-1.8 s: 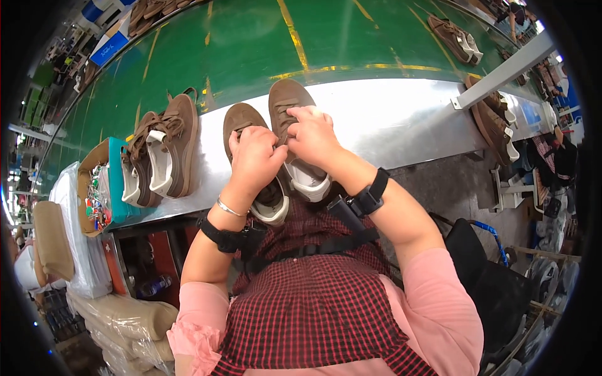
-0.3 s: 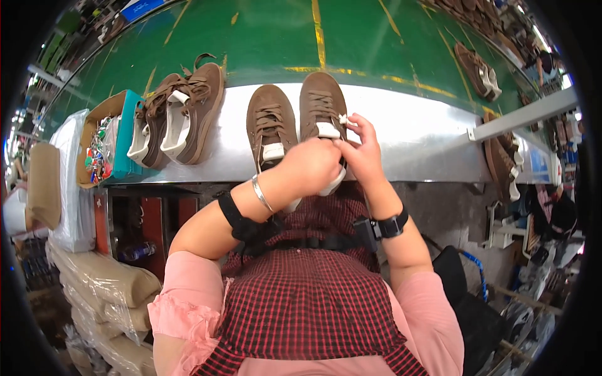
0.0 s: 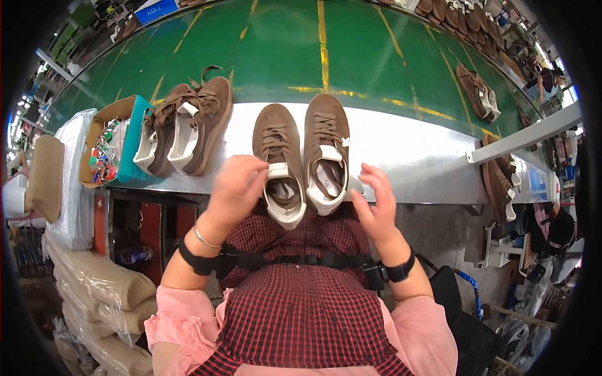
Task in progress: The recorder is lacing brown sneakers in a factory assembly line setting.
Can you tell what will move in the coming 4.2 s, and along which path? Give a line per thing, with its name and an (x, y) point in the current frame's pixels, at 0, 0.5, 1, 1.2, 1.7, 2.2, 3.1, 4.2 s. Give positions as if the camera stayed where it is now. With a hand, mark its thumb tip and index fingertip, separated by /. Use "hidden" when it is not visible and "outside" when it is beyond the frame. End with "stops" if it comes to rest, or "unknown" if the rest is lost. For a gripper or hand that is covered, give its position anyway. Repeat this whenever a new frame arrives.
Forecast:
left hand: (264, 173)/(264, 164) (271, 175)/(269, 167) (267, 174)/(266, 168) (267, 174)/(266, 167) (258, 175)/(257, 168) (253, 168)/(253, 164) (280, 171)/(280, 150) (276, 185)/(278, 172)
right hand: (353, 192)/(363, 175) (357, 160)/(357, 145) (352, 156)/(349, 144) (352, 153)/(350, 146) (368, 162)/(366, 157) (305, 183)/(306, 150) (307, 184)/(310, 151) (303, 187)/(296, 163)

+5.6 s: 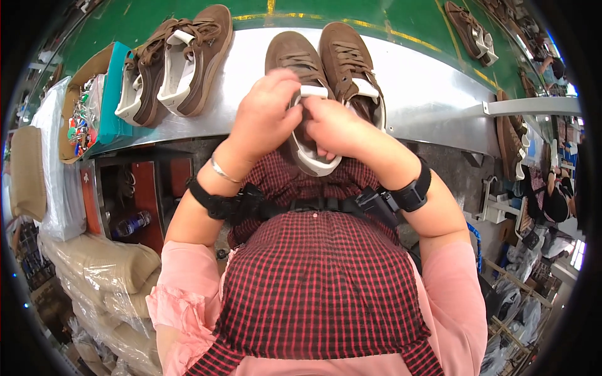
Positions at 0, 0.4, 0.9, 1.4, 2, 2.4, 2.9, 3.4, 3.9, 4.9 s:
brown sneaker: (303, 94) (302, 94) (306, 96) (301, 95) (301, 99) (302, 100) (298, 105) (301, 102) (303, 103) (299, 112)
left hand: (293, 100)/(295, 84) (285, 98)/(291, 87) (287, 102)/(291, 87) (286, 83)/(283, 78) (289, 88)/(282, 85) (290, 88)/(283, 88) (293, 101)/(285, 96) (271, 82)/(270, 76) (282, 100)/(277, 88) (271, 113)/(275, 105)
right hand: (312, 124)/(301, 119) (279, 118)/(272, 116) (297, 143)/(297, 142) (316, 112)/(311, 100) (315, 115)/(317, 114) (316, 112)/(318, 111) (319, 115)/(319, 112) (319, 114)/(319, 109) (322, 102)/(319, 94) (304, 108)/(296, 102)

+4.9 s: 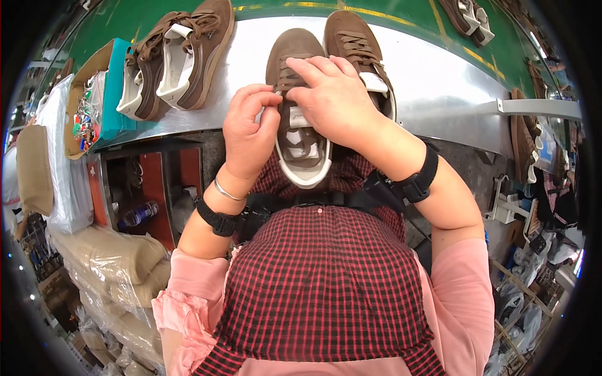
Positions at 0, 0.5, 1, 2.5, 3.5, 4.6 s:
brown sneaker: (299, 106) (298, 107) (299, 105) (291, 99) (294, 93) (300, 90)
left hand: (270, 107)/(274, 99) (278, 109)/(279, 101) (280, 103)/(281, 90) (261, 118)/(260, 108) (280, 117)/(271, 101) (313, 147)/(321, 139)
right hand: (305, 101)/(297, 95) (306, 114)/(304, 105) (314, 118)/(310, 111) (311, 108)/(312, 103) (319, 93)/(316, 88) (322, 92)/(319, 86)

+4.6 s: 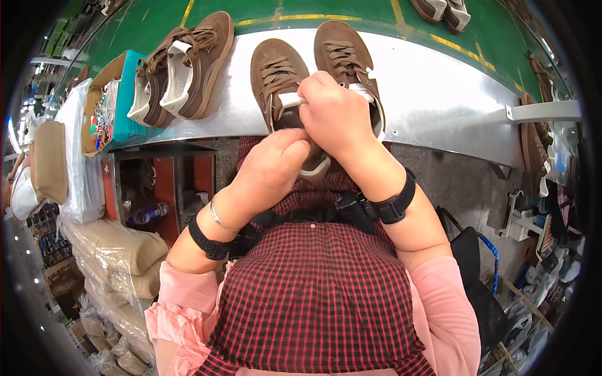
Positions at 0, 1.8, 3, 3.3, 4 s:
brown sneaker: (287, 102) (293, 96) (298, 94) (300, 99) (303, 107)
left hand: (299, 157)/(305, 149) (289, 106)/(284, 92) (293, 120)/(286, 110) (267, 102)/(264, 95) (255, 82)/(253, 78)
right hand: (311, 102)/(307, 96) (276, 116)/(269, 108) (289, 114)/(286, 114) (279, 105)/(274, 99) (310, 146)/(312, 145)

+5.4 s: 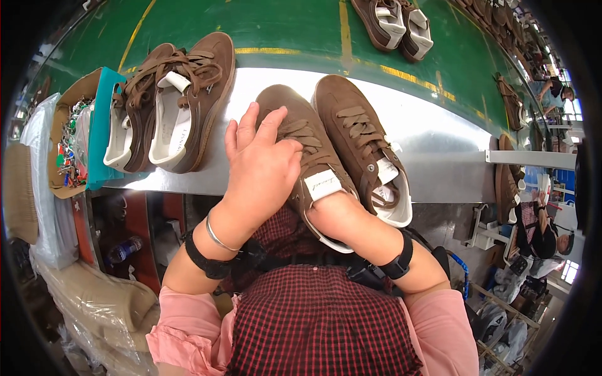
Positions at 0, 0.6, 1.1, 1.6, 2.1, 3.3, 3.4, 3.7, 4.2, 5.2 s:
brown sneaker: (309, 164) (310, 166) (305, 167) (304, 166) (299, 167) (312, 169) (311, 171) (312, 172) (289, 174) (250, 126)
left hand: (291, 155)/(294, 147) (291, 155)/(291, 149) (289, 153)/(286, 152) (284, 151)/(287, 149) (279, 161)/(284, 156) (305, 161)/(300, 150) (306, 162)/(301, 151) (297, 182)/(298, 165) (252, 166)/(260, 149) (259, 175)/(265, 164)
right hand: (305, 202)/(298, 186) (299, 198)/(297, 190) (302, 207)/(295, 193) (301, 205)/(295, 193) (297, 194)/(292, 184) (332, 209)/(327, 199) (332, 208)/(328, 198) (342, 188)/(339, 180) (299, 182)/(298, 166) (251, 140)/(252, 134)

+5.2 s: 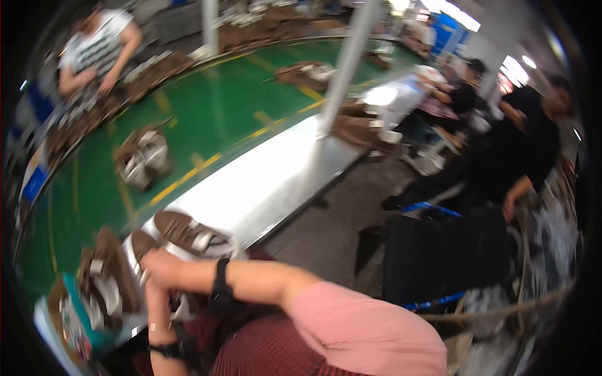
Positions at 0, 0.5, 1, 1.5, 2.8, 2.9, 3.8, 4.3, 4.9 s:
brown sneaker: (153, 268) (156, 268) (155, 269) (153, 273) (161, 271) (162, 267) (166, 269) (162, 269) (161, 270)
brown sneaker with white charm: (198, 238) (198, 238) (198, 238) (198, 238) (186, 251) (185, 247) (195, 245) (189, 246) (189, 246)
left hand: (185, 294)/(184, 285) (178, 281)/(178, 276) (175, 283)/(173, 277) (172, 282)/(173, 279) (154, 278)/(145, 269) (156, 275)/(147, 267) unknown
right hand: (155, 276)/(154, 272) (160, 269)/(160, 266) (155, 270)/(156, 264) (161, 277)/(157, 268) (206, 271)/(199, 241) (206, 303)/(186, 282) (202, 312)/(197, 306) (196, 318)/(191, 310) (197, 316)/(193, 309)

